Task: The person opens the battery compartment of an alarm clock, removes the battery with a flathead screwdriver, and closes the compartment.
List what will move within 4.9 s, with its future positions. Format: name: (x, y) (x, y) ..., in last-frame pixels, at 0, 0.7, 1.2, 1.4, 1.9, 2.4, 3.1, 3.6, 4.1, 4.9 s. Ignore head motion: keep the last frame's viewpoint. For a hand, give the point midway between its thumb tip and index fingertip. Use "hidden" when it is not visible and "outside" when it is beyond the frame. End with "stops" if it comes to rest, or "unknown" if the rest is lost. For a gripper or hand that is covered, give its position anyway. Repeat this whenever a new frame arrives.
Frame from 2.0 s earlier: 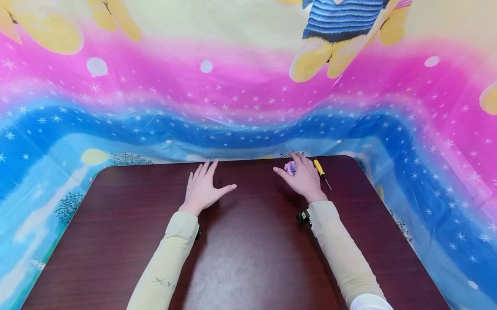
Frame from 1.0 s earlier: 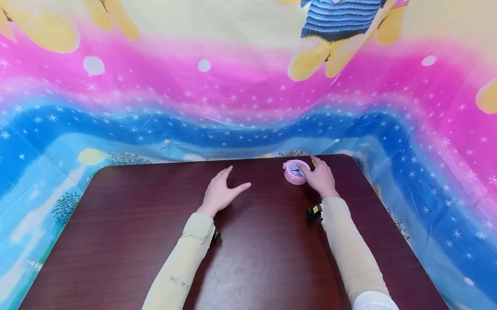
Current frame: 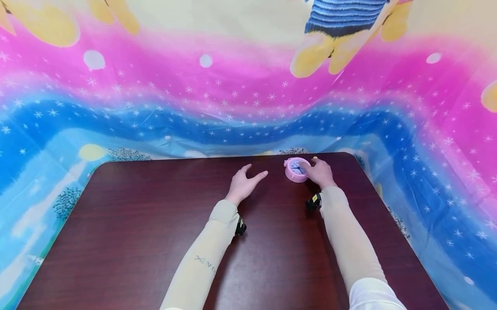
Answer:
pink alarm clock: (297, 169) (295, 171) (288, 176) (284, 178) (281, 176) (273, 172) (265, 172) (260, 172) (254, 175) (240, 177)
left hand: (260, 168) (267, 173) (274, 179) (277, 181) (276, 177) (268, 173) (255, 169) (252, 172) (246, 175) (230, 175)
right hand: (310, 161) (303, 169) (299, 174) (297, 174) (293, 173) (287, 165) (278, 171) (272, 173) (267, 175) (253, 178)

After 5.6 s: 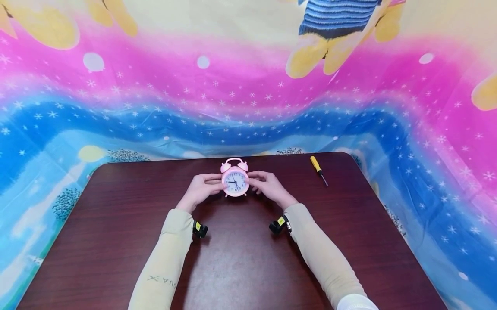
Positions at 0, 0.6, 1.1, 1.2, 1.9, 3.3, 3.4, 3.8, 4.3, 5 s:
white battery cover: hidden hidden hidden hidden hidden (236, 172) (236, 173) (237, 177) (238, 181) (238, 182)
left hand: (227, 181) (227, 181) (225, 178) (224, 177) (227, 172) (235, 179) (235, 180) (236, 185) (238, 188) (238, 189)

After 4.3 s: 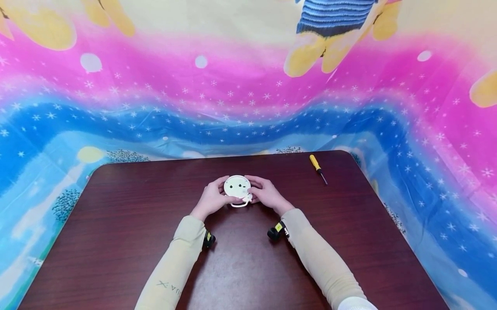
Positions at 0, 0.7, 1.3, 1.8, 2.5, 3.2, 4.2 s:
right hand: (248, 184) (248, 183) (243, 176) (239, 180) stops

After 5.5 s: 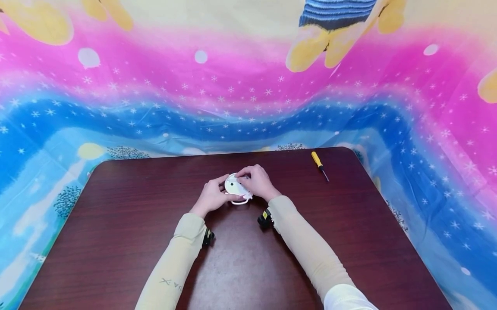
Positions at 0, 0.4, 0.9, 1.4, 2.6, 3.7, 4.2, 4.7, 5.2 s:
white battery cover: (235, 178) (236, 176) (247, 172) (258, 170) (274, 176) (278, 182) stops
right hand: (239, 178) (243, 176) (251, 171) (262, 168) (278, 174) (281, 181) (281, 179) (285, 171) (300, 161)

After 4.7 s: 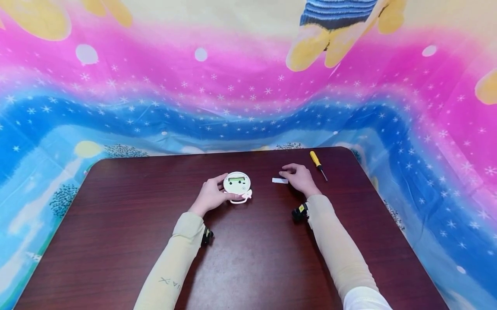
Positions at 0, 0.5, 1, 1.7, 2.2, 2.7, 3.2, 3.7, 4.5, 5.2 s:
yellow-handled screwdriver: (318, 165) (318, 165) (318, 165) (318, 164) (317, 164) (316, 161) (307, 156) (302, 158) (293, 157) (285, 158)
right hand: (284, 171) (298, 160) (312, 154) (318, 160) (319, 162) (317, 159) (309, 153) (305, 152) (295, 152) (285, 155)

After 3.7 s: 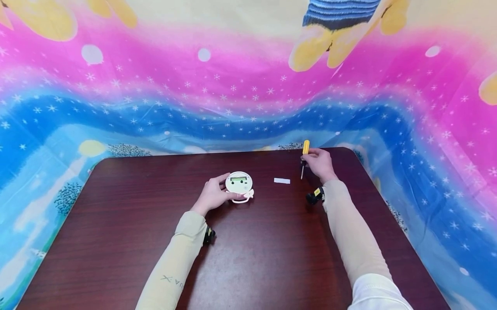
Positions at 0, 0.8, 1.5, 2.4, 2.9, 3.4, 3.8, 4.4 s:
yellow-handled screwdriver: (304, 158) (295, 157) (287, 158) (272, 157) (264, 160) (260, 162) (256, 164) (255, 163)
right hand: (307, 152) (297, 152) (287, 155) (272, 155) (262, 158) (258, 159) (254, 162) (253, 162)

